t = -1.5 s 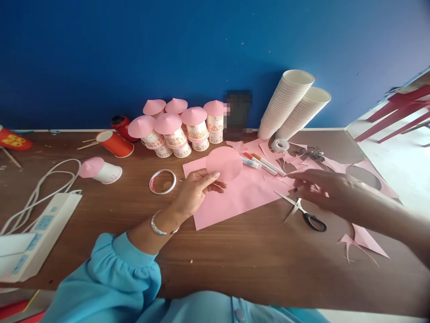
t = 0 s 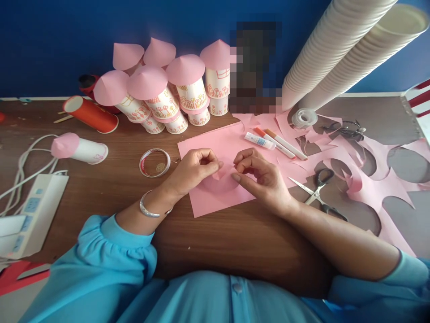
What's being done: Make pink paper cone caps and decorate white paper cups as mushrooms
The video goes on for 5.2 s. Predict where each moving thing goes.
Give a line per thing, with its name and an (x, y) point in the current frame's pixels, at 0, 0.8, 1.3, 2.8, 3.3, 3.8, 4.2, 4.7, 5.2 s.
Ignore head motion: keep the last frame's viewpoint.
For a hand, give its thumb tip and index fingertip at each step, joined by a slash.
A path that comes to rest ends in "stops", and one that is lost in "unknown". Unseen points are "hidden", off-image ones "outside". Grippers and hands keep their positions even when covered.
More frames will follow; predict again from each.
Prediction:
left hand: (226, 164)/(216, 171) (233, 171)/(219, 175) (238, 176)/(225, 180) (236, 178)/(225, 178) (230, 177)/(221, 175) (226, 163)/(218, 176) (223, 163)/(211, 169) (223, 168)/(213, 174) (217, 174)/(227, 164)
right hand: (231, 175)/(237, 177) (233, 167)/(238, 173) (233, 168)/(238, 171) (237, 170)/(239, 156) (236, 168)/(233, 174) (235, 171)/(238, 179) (232, 179)/(233, 173) (248, 211)/(238, 206) (226, 215)/(222, 194)

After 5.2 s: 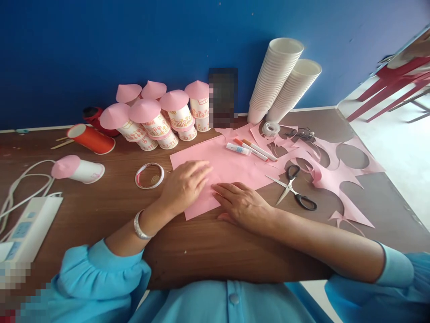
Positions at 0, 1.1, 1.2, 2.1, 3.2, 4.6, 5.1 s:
white glue tube with blue label: (238, 149) (218, 158) (218, 157) (214, 155) (211, 155) (200, 149) (213, 157)
left hand: (206, 179)/(214, 170) (216, 161)/(214, 153) (215, 162)/(213, 155) (213, 159)/(212, 153) (207, 151)/(210, 155) (197, 146)/(203, 151) (213, 158)/(216, 155)
right hand: (218, 216)/(213, 197) (220, 159)/(220, 157) (221, 157)/(221, 156) (223, 157)/(224, 158) (221, 160)/(218, 155) (235, 155)/(230, 155) (216, 169)/(216, 164)

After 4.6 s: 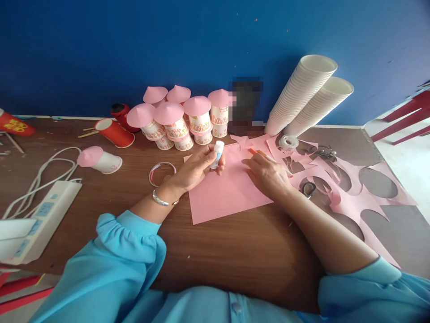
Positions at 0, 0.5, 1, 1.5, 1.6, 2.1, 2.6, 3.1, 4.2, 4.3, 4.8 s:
white glue tube with blue label: (217, 155) (228, 165) (229, 171) (229, 174) (229, 174) (228, 171) (243, 169) (241, 175) (230, 184) (231, 183) (238, 177)
left hand: (216, 153)/(219, 158) (229, 167)/(232, 163) (235, 175)/(235, 165) (237, 178)/(236, 169) (238, 179)/(238, 170) (236, 177)/(236, 167) (236, 185)/(234, 153) (218, 205)/(220, 202) stops
right hand: (249, 165)/(243, 163) (231, 178)/(230, 172) (243, 164)/(240, 185) (241, 168)/(230, 172) (241, 166)/(229, 170) (240, 170)/(231, 174) (247, 169)/(246, 163) (236, 176)/(238, 175) (225, 186)/(226, 185) (226, 185)/(227, 185) (232, 180)/(231, 177)

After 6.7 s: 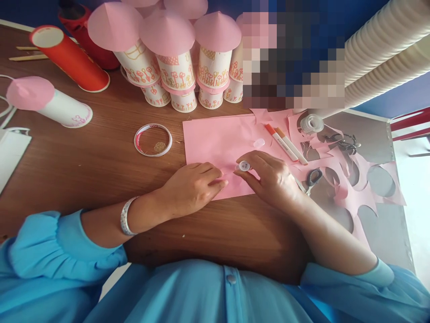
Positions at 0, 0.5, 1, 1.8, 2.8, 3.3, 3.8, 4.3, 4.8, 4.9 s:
white glue tube with blue label: (243, 166) (242, 164) (243, 161) (242, 164) (235, 166) (243, 166) (281, 149) (248, 159) stops
right hand: (237, 169)/(238, 169) (236, 166)/(236, 165) (238, 164)/(236, 160) (237, 166)/(236, 166) (231, 168)/(231, 167) (239, 166)/(239, 164) (271, 151)/(273, 145) (263, 164)/(255, 157) (270, 150)/(251, 181) (269, 152)/(250, 175)

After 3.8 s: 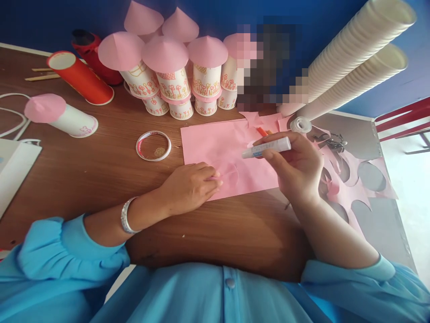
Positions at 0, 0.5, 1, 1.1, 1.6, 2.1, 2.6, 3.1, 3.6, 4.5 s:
white glue tube with blue label: (268, 148) (251, 160) (251, 161) (248, 158) (245, 154) (246, 152) (248, 152) (244, 149) (245, 150) (270, 152)
right hand: (259, 151)/(261, 146) (251, 162)/(246, 157) (259, 149)/(244, 180) (257, 152)/(243, 173) (254, 155)/(241, 163) (250, 160)/(246, 157) (255, 157)/(243, 152) (250, 158)/(241, 155) (248, 161)/(242, 153) (271, 158)/(269, 151)

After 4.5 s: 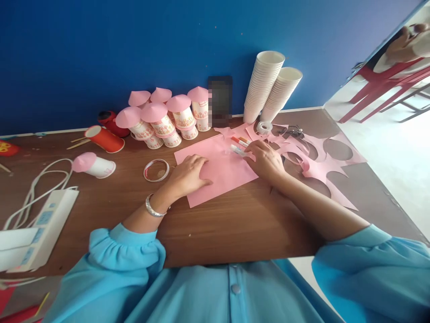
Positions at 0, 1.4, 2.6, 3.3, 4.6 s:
pink paper circle with a slit: (212, 170) (212, 161) (214, 164) (213, 165) (215, 157)
white glue tube with blue label: (240, 152) (243, 143) stops
left hand: (211, 181)/(208, 163) (212, 164)/(206, 166) (215, 167)/(212, 168) (218, 174)/(215, 172) (211, 150)/(204, 162)
right hand: (247, 156)/(244, 152) (219, 155)/(223, 160) (215, 152)/(222, 158) (216, 153)/(223, 159) (211, 165)/(213, 152)

